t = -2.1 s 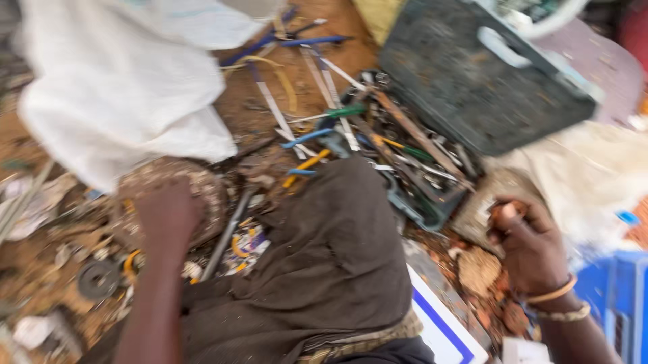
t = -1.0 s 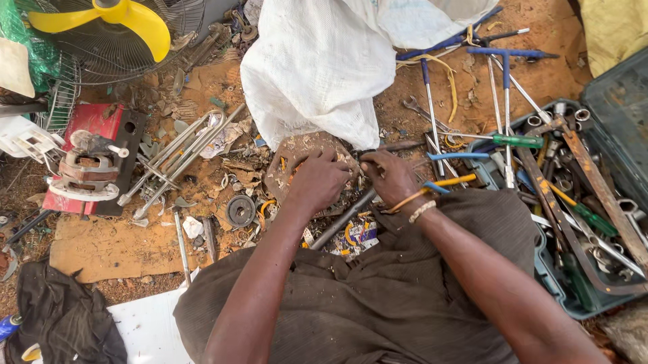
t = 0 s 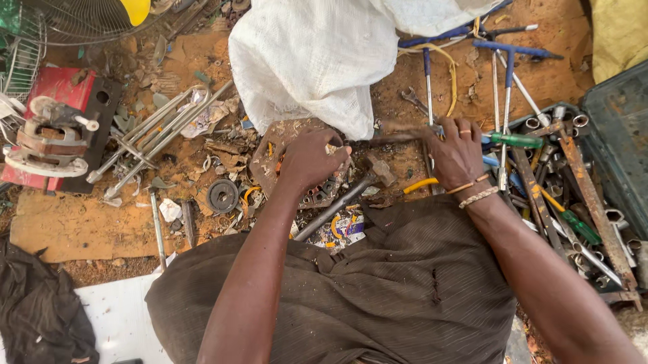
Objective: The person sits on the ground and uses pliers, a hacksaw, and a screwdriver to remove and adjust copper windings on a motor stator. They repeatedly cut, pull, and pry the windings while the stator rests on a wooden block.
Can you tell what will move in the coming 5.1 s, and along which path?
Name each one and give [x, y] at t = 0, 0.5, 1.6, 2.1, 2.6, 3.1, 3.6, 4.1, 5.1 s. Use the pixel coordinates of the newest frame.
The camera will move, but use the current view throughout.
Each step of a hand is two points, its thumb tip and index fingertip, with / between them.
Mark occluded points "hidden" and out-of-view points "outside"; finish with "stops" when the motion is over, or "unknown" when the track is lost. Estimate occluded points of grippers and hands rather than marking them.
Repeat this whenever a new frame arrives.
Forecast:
round motor stator with copper windings: [315, 177] [314, 174] [307, 172] [296, 166] [295, 166] [295, 165] [297, 167] [308, 169] [307, 170]
yellow-handled pliers: [425, 183] [410, 189] [402, 164] [401, 158] [401, 167] [397, 182] [406, 181] [392, 144] [388, 184]
blue-handled metal snips: [461, 157] [421, 130] stops
left hand: [347, 151]/[336, 146] [324, 138]/[319, 139] [326, 135]/[319, 136] [325, 129]/[320, 138] [327, 133]/[323, 142] [323, 145]/[322, 149] [377, 143]/[369, 133] [317, 161]/[304, 164] [287, 143]/[287, 153]
right hand: [431, 151]/[419, 139] [409, 189]/[408, 186] [411, 172]/[375, 143] [407, 174]/[374, 136] [397, 177]/[376, 150] [380, 190]/[381, 197] [390, 192]/[385, 187] [386, 157]/[383, 124] [373, 188]/[373, 185]

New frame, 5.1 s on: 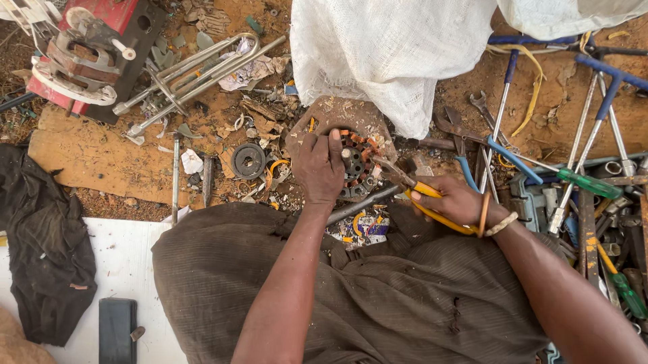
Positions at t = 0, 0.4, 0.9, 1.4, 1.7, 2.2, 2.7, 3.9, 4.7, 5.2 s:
yellow-handled pliers: [423, 194] [417, 183] [434, 156] [428, 190] [453, 175] [410, 206] [410, 167] [426, 166] [443, 152] [434, 153]
bundle of copper wire: hidden hidden hidden hidden [427, 132] [338, 173] [359, 114] [378, 103] hidden hidden
left hand: [334, 130]/[329, 139] [379, 134]/[367, 145] [329, 133]/[321, 134] [335, 127]/[325, 129] [331, 120]/[325, 124] [355, 157]/[349, 163] [369, 119]/[355, 116] [385, 110]/[375, 114] [352, 166]/[343, 157] [353, 163]/[348, 148]
right hand: [410, 198]/[409, 193] [415, 194]/[408, 166] [427, 174]/[408, 141] [411, 185]/[403, 194] [442, 179]/[424, 177] [411, 218]/[395, 201] [410, 179]/[404, 148] [435, 184]/[420, 146] [441, 167]/[419, 130] [430, 167]/[405, 134]

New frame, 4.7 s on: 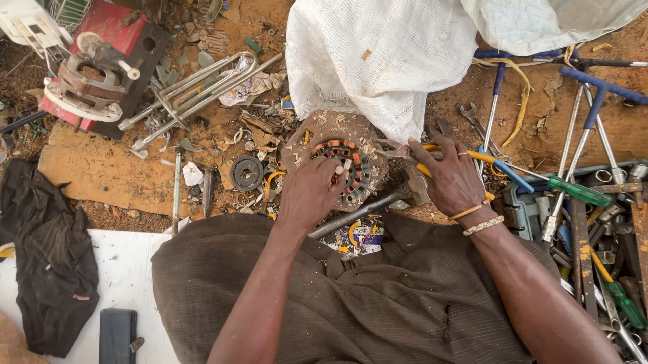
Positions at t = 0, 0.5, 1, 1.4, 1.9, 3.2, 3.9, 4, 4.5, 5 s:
yellow-handled pliers: [435, 161] [426, 162] [405, 175] [420, 183] [408, 204] [425, 172] [417, 196] [423, 186] [408, 196] [421, 158]
bundle of copper wire: hidden hidden [327, 170] [322, 167] [314, 163] hidden hidden hidden [312, 171] [322, 183]
left hand: [345, 175]/[337, 166] [346, 172]/[342, 158] [339, 172]/[335, 157] [337, 181]/[331, 158] [334, 141]/[331, 161] [340, 174]/[332, 171] [338, 178]/[330, 170] [343, 178]/[330, 162] [315, 157]/[316, 160] [337, 175]/[330, 167]
right hand: [434, 175]/[411, 141] [424, 176]/[397, 144] [406, 185]/[399, 159] [409, 189]/[396, 186] [398, 207]/[388, 205] [417, 178]/[388, 158] [405, 195]/[388, 195] [409, 189]/[392, 182] [396, 199]/[389, 191] [412, 172]/[392, 143]

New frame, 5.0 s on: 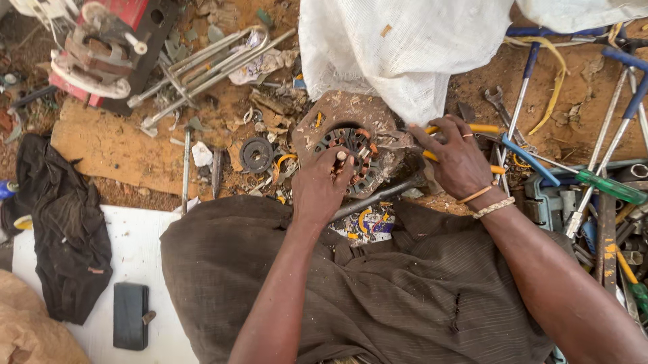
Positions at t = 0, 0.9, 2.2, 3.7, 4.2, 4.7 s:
yellow-handled pliers: [440, 145] [425, 167] [428, 169] [369, 269] [364, 292] [357, 278]
bundle of copper wire: [335, 168] hidden hidden [298, 259] [306, 223] [420, 249]
left hand: [351, 160]/[344, 151] [342, 161]/[336, 155] [344, 160]/[338, 145] [321, 265]/[306, 244] [326, 226]/[318, 221] [418, 290]/[416, 232]
right hand: [429, 159]/[410, 128] [430, 169]/[405, 148] [407, 174]/[413, 153] [354, 288]/[361, 266] [341, 282]/[344, 281] [443, 229]/[404, 214]

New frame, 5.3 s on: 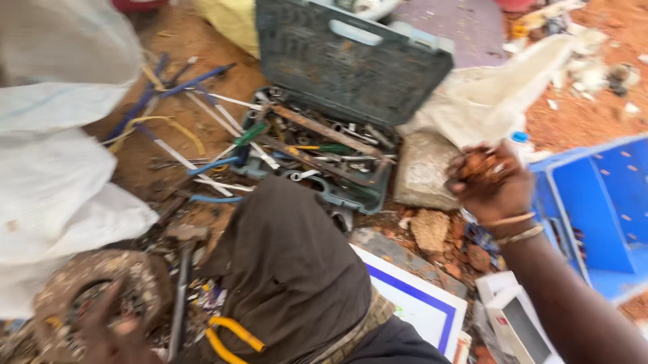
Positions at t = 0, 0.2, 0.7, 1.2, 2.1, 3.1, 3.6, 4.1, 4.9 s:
round motor stator with copper windings: [106, 311] [106, 311] [106, 311] [104, 310] [112, 300] [103, 296] [99, 296] [103, 289] [108, 286]
blue-handled metal snips: [192, 184] [192, 184] [192, 184] [192, 184] [191, 176] [176, 231] [128, 232] [146, 202] [141, 195]
bundle of copper wire: [480, 168] outside hidden hidden hidden hidden hidden hidden hidden
left hand: [112, 303]/[99, 281] [141, 295]/[121, 292] outside [107, 340]/[76, 341] [154, 302]/[103, 298] [154, 296]/[71, 294] [154, 290]/[64, 287] [156, 289]/[70, 282] [155, 298]/[78, 284]
right hand: [507, 143]/[485, 149] outside [424, 167]/[418, 164] [137, 298]/[110, 271] [212, 203]/[190, 164] [223, 217]/[162, 218] [157, 208]/[86, 216] [156, 190]/[127, 180] [132, 179]/[136, 172]

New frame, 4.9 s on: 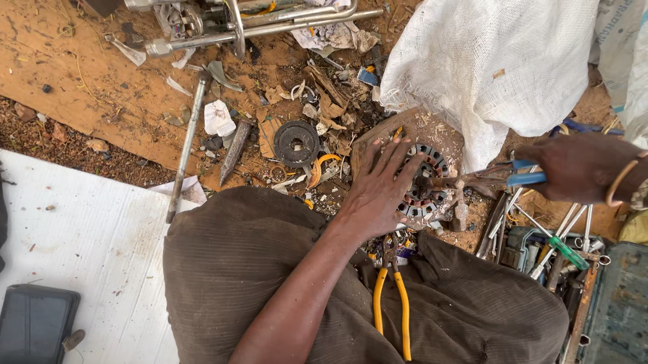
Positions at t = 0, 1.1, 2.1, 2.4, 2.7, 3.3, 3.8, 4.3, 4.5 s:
round motor stator with copper windings: [418, 181] [416, 176] [412, 186] [410, 185] [408, 182] [408, 188] stops
blue-handled metal snips: [494, 177] [504, 215] [480, 231] [467, 224] [471, 221] [484, 222] [475, 221] [486, 215] [490, 223]
left hand: [405, 222]/[419, 153] [438, 206]/[427, 172] [423, 199]/[421, 184] [422, 199]/[419, 185] [424, 205]/[415, 187] [426, 197]/[418, 187] [415, 195]/[413, 185] [427, 200]/[416, 190] [416, 198]/[412, 188]
right hand: [533, 183]/[526, 173] [483, 221]/[512, 202] [467, 240]/[495, 208] [462, 239]/[473, 212] [460, 234]/[480, 208] [464, 230]/[494, 200] [464, 236]/[486, 204] [467, 228]/[492, 201] [467, 236]/[496, 205]

